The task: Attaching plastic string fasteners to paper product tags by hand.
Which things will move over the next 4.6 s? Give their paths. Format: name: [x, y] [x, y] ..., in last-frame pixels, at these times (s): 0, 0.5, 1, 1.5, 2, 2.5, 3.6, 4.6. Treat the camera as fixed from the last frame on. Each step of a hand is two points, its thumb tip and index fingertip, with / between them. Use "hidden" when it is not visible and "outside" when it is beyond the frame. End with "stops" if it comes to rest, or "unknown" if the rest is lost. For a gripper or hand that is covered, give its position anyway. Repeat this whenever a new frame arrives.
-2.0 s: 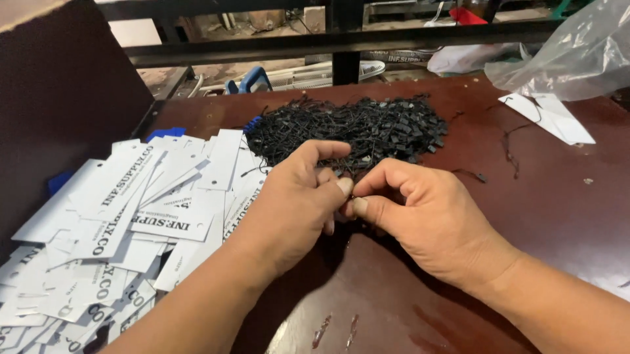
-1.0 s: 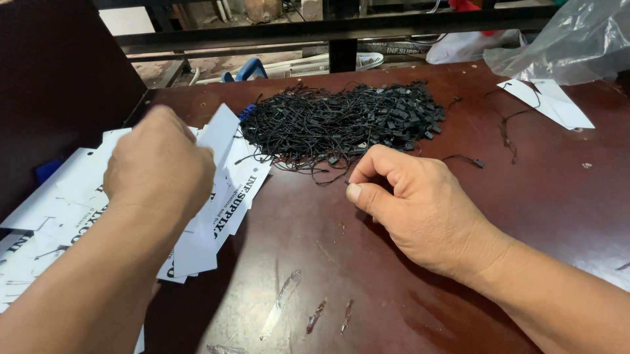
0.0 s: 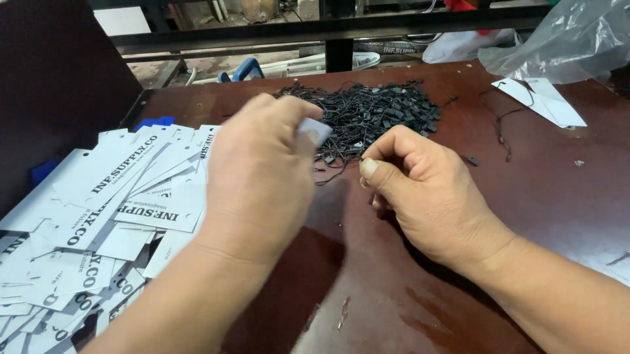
white paper product tag: [314, 132] [356, 156] [318, 210] [381, 209] [388, 182] [493, 147] [521, 98] [525, 100]
black string fastener: [366, 183] [363, 169] [365, 156] [370, 147] [362, 141] [477, 114] [502, 114] [502, 114]
left hand: [307, 133]/[319, 118] [348, 162]/[356, 159] [355, 164]/[363, 165] [370, 153]/[357, 162] [331, 142]/[339, 155] [335, 162]/[333, 178] [331, 175]/[329, 186] [332, 178]/[330, 190]
right hand: [366, 167]/[369, 177] [361, 172]/[363, 185] [366, 168]/[365, 184] [369, 157]/[366, 173] [378, 163]/[368, 153] [485, 135]/[501, 92] [487, 120]/[513, 128] [410, 162]/[399, 141]

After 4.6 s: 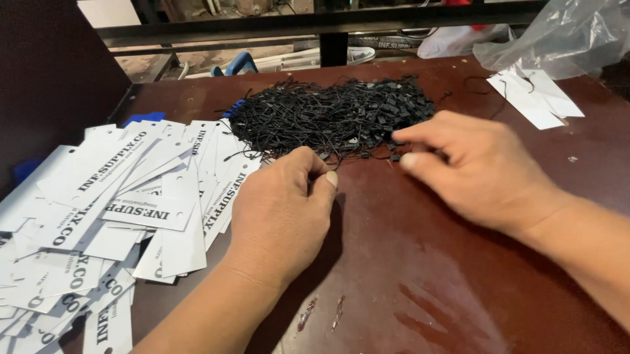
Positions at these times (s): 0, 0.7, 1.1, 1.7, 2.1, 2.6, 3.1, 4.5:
black string fastener: hidden [401, 150] [400, 151] [416, 139] [447, 130] [449, 128] [480, 138] [351, 179]
left hand: [327, 175]/[325, 187] [327, 176]/[325, 186] [328, 175]/[324, 186] [365, 154]/[368, 159] [311, 134]/[318, 139] [287, 128]/[304, 125] [264, 135]/[279, 92] [343, 172]/[346, 158]
right hand: [406, 159]/[394, 137] [405, 157]/[402, 150] [409, 151]/[412, 166] [459, 133]/[450, 121] [508, 130]/[503, 119] [513, 128]/[507, 118] [501, 128]/[502, 115] [348, 190]/[346, 180]

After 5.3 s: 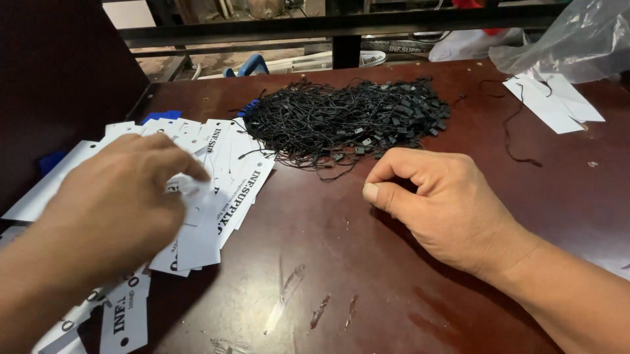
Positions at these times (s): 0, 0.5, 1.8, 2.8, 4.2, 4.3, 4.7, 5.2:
white paper product tag: [185, 209] [174, 201] [398, 221] [388, 200] [419, 197] [422, 176] [486, 146] [510, 151]
black string fastener: [366, 184] [367, 186] [392, 155] [388, 163] [377, 157] [387, 140] [464, 107] [493, 125]
left hand: [166, 201]/[203, 183] [175, 195]/[173, 186] [386, 154]/[392, 171] [382, 173]/[385, 158] [345, 152]/[350, 169] [329, 139]/[335, 155] [303, 131]/[296, 149] [396, 208]/[397, 221]
right hand: [370, 188]/[372, 204] [370, 189]/[372, 205] [393, 162]/[391, 176] [381, 170]/[386, 186] [392, 172]/[388, 181] [399, 154]/[391, 152] [473, 118]/[470, 119] [508, 120]/[511, 110]

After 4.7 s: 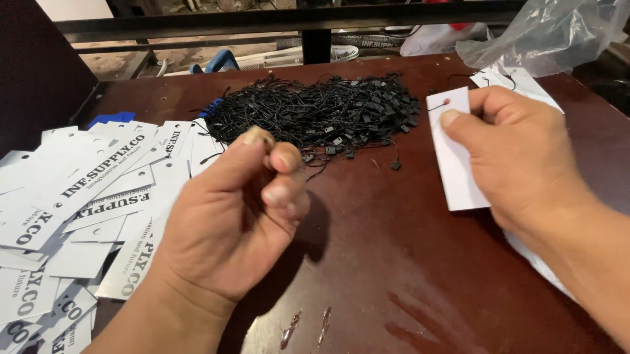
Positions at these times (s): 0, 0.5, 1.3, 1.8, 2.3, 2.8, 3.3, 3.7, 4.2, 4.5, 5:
white paper product tag: [457, 150] [482, 155] [535, 103] [524, 112] stops
black string fastener: [433, 108] [464, 126] [480, 129] [474, 112] stops
black string fastener: hidden hidden hidden hidden hidden [406, 159] [425, 126] [445, 114] [400, 152] [378, 189] [349, 180]
left hand: [263, 136]/[255, 157] [368, 216]/[369, 229] [334, 180]/[335, 157] [336, 187]/[343, 170] [347, 192]/[356, 183] [355, 196]/[363, 188] [394, 141]/[394, 149] [339, 81]/[342, 90] [319, 131]/[311, 139] [325, 163]/[339, 155] [341, 175]/[345, 141]
right hand: [443, 115]/[440, 117] [477, 117]/[480, 107] [538, 94]/[558, 48] [550, 78]/[560, 57] [377, 156]/[405, 160] [414, 158]/[419, 163] [438, 137]/[434, 128] [501, 131]/[497, 125] [468, 145]/[450, 141] [430, 150]/[418, 130] [353, 177]/[342, 180]

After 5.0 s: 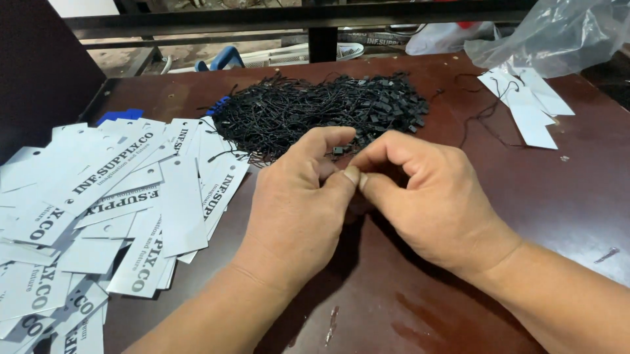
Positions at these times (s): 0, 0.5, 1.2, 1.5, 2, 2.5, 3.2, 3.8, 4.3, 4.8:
white paper product tag: [108, 169] [108, 169] [108, 169] [98, 160] [119, 131] [276, 159] [339, 134] [317, 159] [362, 215] [369, 239]
black string fastener: [358, 179] [352, 183] [366, 189] [366, 190] [368, 190] [368, 192] [373, 206] [386, 221] [366, 168] [360, 165]
left hand: [350, 174]/[354, 140] [348, 166]/[358, 139] [215, 152]/[209, 135] [125, 175]/[72, 171] [91, 148]/[97, 152] [256, 168]/[263, 148] [327, 139]/[325, 117] [294, 127]/[296, 116] [358, 173]/[374, 156] [347, 158]/[375, 175]
right hand: [362, 177]/[351, 180] [353, 187]/[358, 190] [375, 160]/[375, 175] [374, 161]/[375, 175] [375, 160]/[376, 177] [374, 161]/[374, 174] [363, 165]/[368, 180] [364, 168]/[366, 183] [359, 164]/[371, 185] [364, 164]/[372, 187]

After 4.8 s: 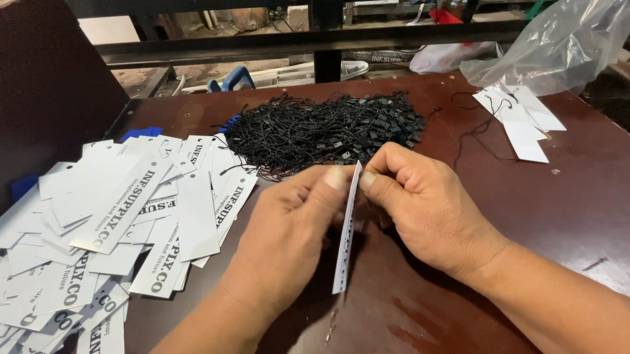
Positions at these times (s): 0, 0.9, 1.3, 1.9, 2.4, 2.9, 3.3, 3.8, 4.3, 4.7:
white paper product tag: [348, 228] [374, 205] [489, 143] [507, 121] [498, 126] stops
black string fastener: [356, 178] [341, 170] [468, 109] [480, 109] [476, 113] [468, 120] stops
black string fastener: hidden hidden hidden hidden hidden hidden [400, 138] [392, 142] [432, 124] [421, 156]
left hand: [344, 171]/[371, 186] [322, 168]/[324, 187] [345, 189]/[342, 208] [370, 207]/[359, 220] [365, 201]/[355, 216] [366, 204]/[356, 216] [367, 205]/[357, 217] [372, 167]/[384, 115] [332, 96]/[326, 93] [322, 119]/[333, 121]
right hand: [363, 177]/[370, 197] [375, 180]/[360, 167] [485, 119]/[504, 101] [525, 119]/[516, 105] [444, 131]/[434, 121] [411, 142]/[404, 118] [405, 139]/[406, 139] [402, 143]/[399, 149] [502, 147]/[489, 161] [484, 143]/[471, 142]

